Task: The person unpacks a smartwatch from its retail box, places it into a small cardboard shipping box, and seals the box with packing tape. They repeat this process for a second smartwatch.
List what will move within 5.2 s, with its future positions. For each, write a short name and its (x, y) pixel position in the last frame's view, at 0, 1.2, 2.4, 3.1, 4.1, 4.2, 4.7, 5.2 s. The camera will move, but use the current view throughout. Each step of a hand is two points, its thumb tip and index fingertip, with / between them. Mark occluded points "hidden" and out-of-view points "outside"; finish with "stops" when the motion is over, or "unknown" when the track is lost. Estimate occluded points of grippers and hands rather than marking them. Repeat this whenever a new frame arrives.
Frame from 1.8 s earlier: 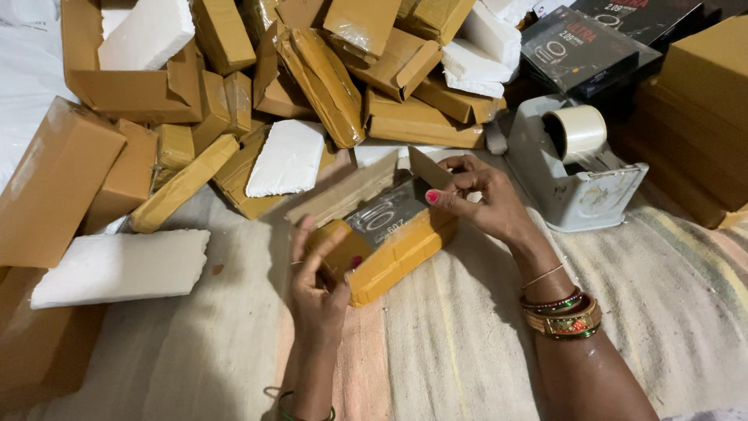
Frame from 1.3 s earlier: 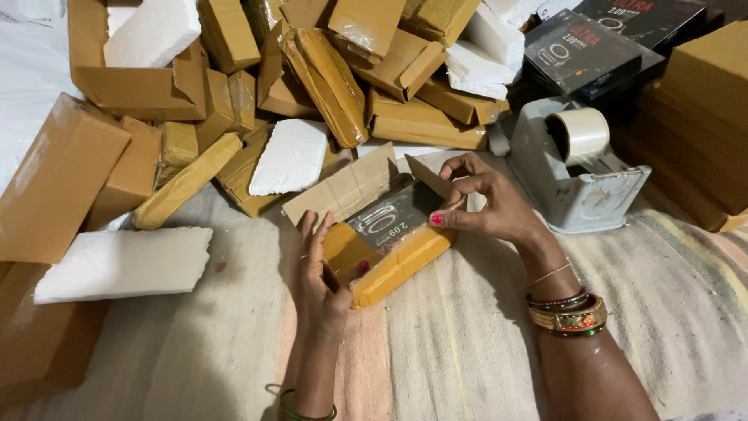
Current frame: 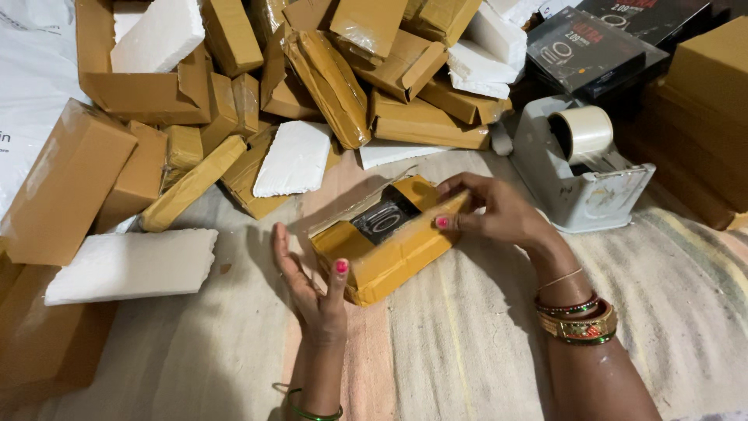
strip of clear packing tape: hidden hidden hidden hidden (597, 158) (601, 164) (614, 173) (628, 172)
left hand: (346, 262)/(288, 222) (346, 259)/(350, 247) (435, 284)/(382, 204) stops
right hand: (445, 227)/(442, 197) (422, 217)/(416, 193) (439, 256)/(423, 208) (432, 265)/(425, 208) (608, 152)/(604, 158) (615, 154)/(613, 153) (644, 174)/(638, 170) (663, 173)/(659, 169)

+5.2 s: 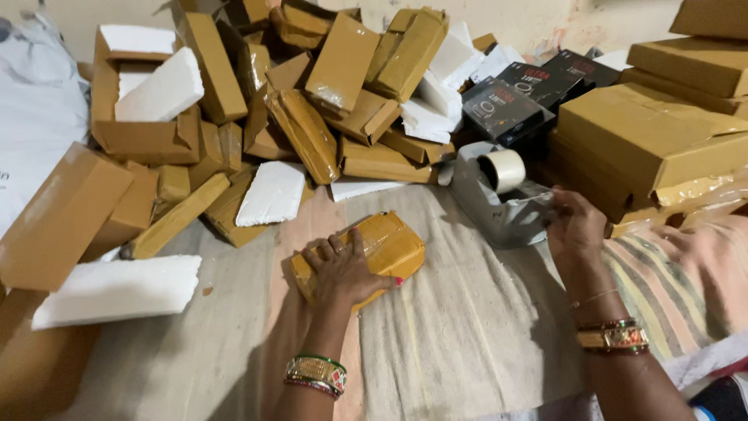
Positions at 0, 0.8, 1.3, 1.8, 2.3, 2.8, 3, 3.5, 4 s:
tape-covered yellow-brown shipping box: (358, 260) (356, 260) (347, 261) (347, 261) (354, 259) (352, 263) (353, 259) (350, 224) (370, 256)
strip of clear packing tape: (538, 194) (429, 222) (359, 240) (366, 249) (366, 249) (365, 249) (365, 249) hidden hidden
left hand: (399, 289)/(351, 229) (401, 286)/(338, 230) (401, 281)/(339, 231) (393, 288)/(336, 222) (343, 223)/(298, 217) (352, 256)/(289, 252) (345, 265)/(280, 268) (320, 257)/(295, 220) (362, 302)/(333, 252)
right hand: (561, 194)/(558, 191) (556, 213)/(563, 219) (365, 235)/(370, 228) (359, 245)/(392, 175) (328, 262)/(308, 224) (376, 220)/(388, 197) (385, 218)/(395, 215) (415, 209)/(410, 185) (340, 271)/(340, 237)

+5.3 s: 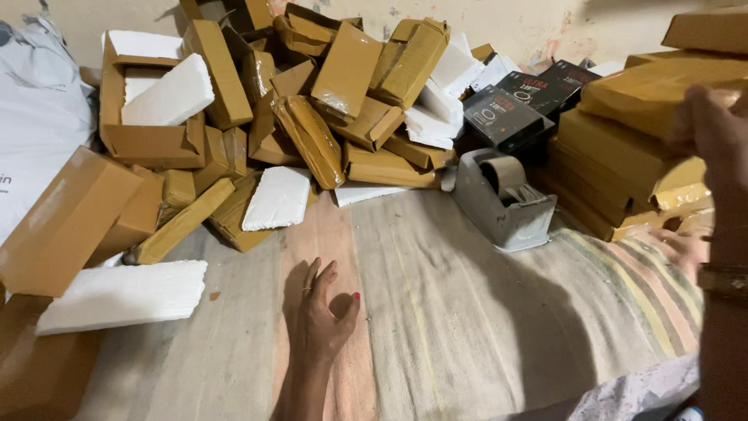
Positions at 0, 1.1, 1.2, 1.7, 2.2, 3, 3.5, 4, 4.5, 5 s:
tape-covered yellow-brown shipping box: (660, 96) (630, 92) stops
black Ultra smartwatch box: (503, 116) (503, 116) (503, 116) (503, 116) (503, 116) (494, 93) (404, 210) (368, 220) (417, 177) (372, 213)
left hand: (355, 297)/(330, 263) (351, 300)/(340, 276) (352, 300)/(341, 277) (353, 300)/(343, 280) (348, 296)/(343, 281) (347, 293)/(343, 280) (349, 290)/(345, 277) (346, 291)/(344, 277) (345, 292)/(342, 281) (353, 292)/(337, 270)
right hand: (695, 106)/(687, 121) (610, 142)/(652, 100) (609, 143)/(655, 105) (510, 146)/(525, 122) (434, 169)/(436, 153) (498, 128)/(528, 76) (418, 237)/(422, 185) (403, 254)/(391, 207) (461, 190)/(397, 196) (401, 259)/(389, 208)

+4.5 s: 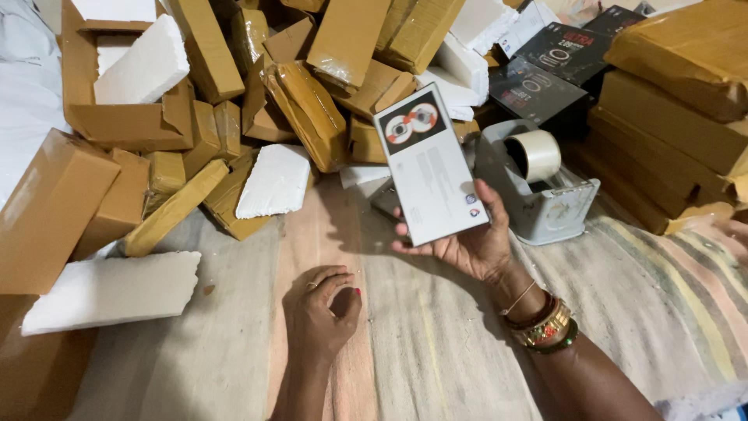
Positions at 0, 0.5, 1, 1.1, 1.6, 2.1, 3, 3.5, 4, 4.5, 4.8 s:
black Ultra smartwatch box: (430, 164) (378, 206) (350, 259) (357, 254) (373, 263) (367, 264) (370, 251) stops
left hand: (349, 292)/(346, 280) (358, 293)/(340, 268) (351, 291)/(341, 279) (343, 290)/(340, 280) (314, 291)/(282, 269) (288, 238)/(251, 233) (367, 149)/(337, 137) (356, 145)/(362, 160) (366, 139)/(351, 136) (420, 145)/(421, 122) (439, 134)/(449, 118)
right hand: (483, 181)/(407, 186) (410, 263)/(398, 198) (400, 262)/(396, 201) (406, 247)/(408, 197) (403, 266)/(413, 236) (387, 307)/(404, 245) (385, 291)/(395, 244) (388, 288)/(396, 242) (389, 287)/(396, 242) (390, 279)/(395, 242) (392, 277)/(395, 242)

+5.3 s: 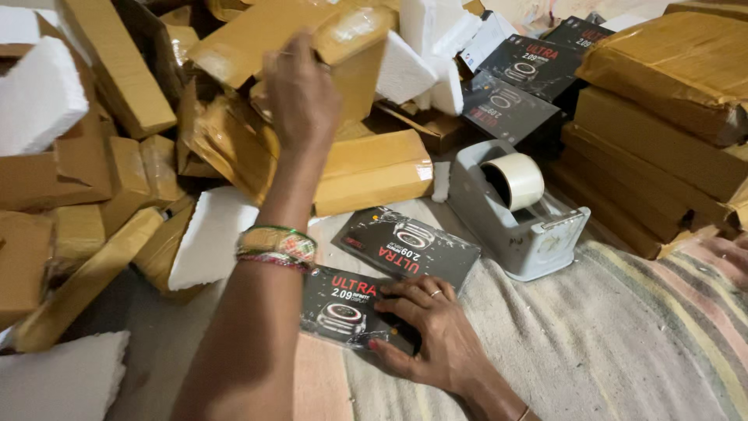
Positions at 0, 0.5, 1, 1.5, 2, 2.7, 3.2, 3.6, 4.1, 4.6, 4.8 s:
black Ultra smartwatch box: (345, 310) (345, 310) (349, 309) (412, 302) (443, 303) (467, 293) (454, 315) (453, 315) (438, 330) (432, 309) (436, 315)
flat brown cardboard shipping box: (351, 72) (275, 272) (297, 402) (271, 374) (279, 391) (281, 388) (282, 393) (286, 388) (280, 391) (298, 377) (298, 380)
left hand: (317, 63)/(304, 29) (211, 185)/(219, 174) (313, 324)/(271, 295) outside/(325, 313) (366, 407)/(355, 348) outside/(361, 330) outside/(357, 320) (403, 393)/(353, 329) outside/(352, 314) (375, 406)/(355, 288) (378, 415)/(356, 293)
right hand: (379, 351)/(382, 308) (366, 380)/(378, 288) (365, 381)/(385, 296) (425, 383)/(448, 280) (486, 335)/(523, 266) (543, 307)/(564, 276) (529, 316)/(546, 283) (534, 316)/(553, 284) (513, 311)/(512, 298) (498, 298)/(502, 275) (509, 296)/(507, 271)

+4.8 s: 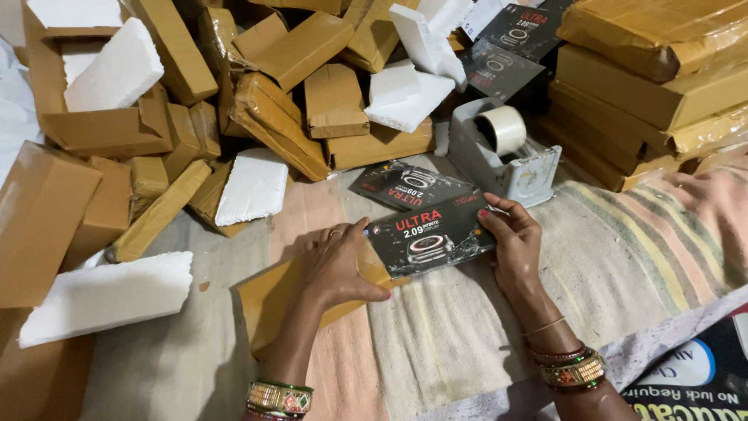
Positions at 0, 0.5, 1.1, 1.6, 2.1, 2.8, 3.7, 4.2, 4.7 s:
flat brown cardboard shipping box: (318, 289) (347, 284) (370, 276) (374, 273) (371, 269) (366, 281) stops
left hand: (381, 303)/(363, 216) (412, 298)/(390, 209) (431, 296)/(401, 203) (384, 325)/(348, 236) (410, 307)/(362, 229) (439, 268)/(416, 210) (444, 281)/(408, 211) (440, 280)/(422, 222) (441, 279)/(421, 229)
right hand: (485, 214)/(486, 196) (454, 220)/(455, 200) (437, 235)/(439, 238) (441, 237)/(430, 242) (452, 232)/(435, 225) (450, 238)/(456, 213) (432, 251)/(437, 225) (438, 248)/(436, 218) (448, 237)/(444, 216)

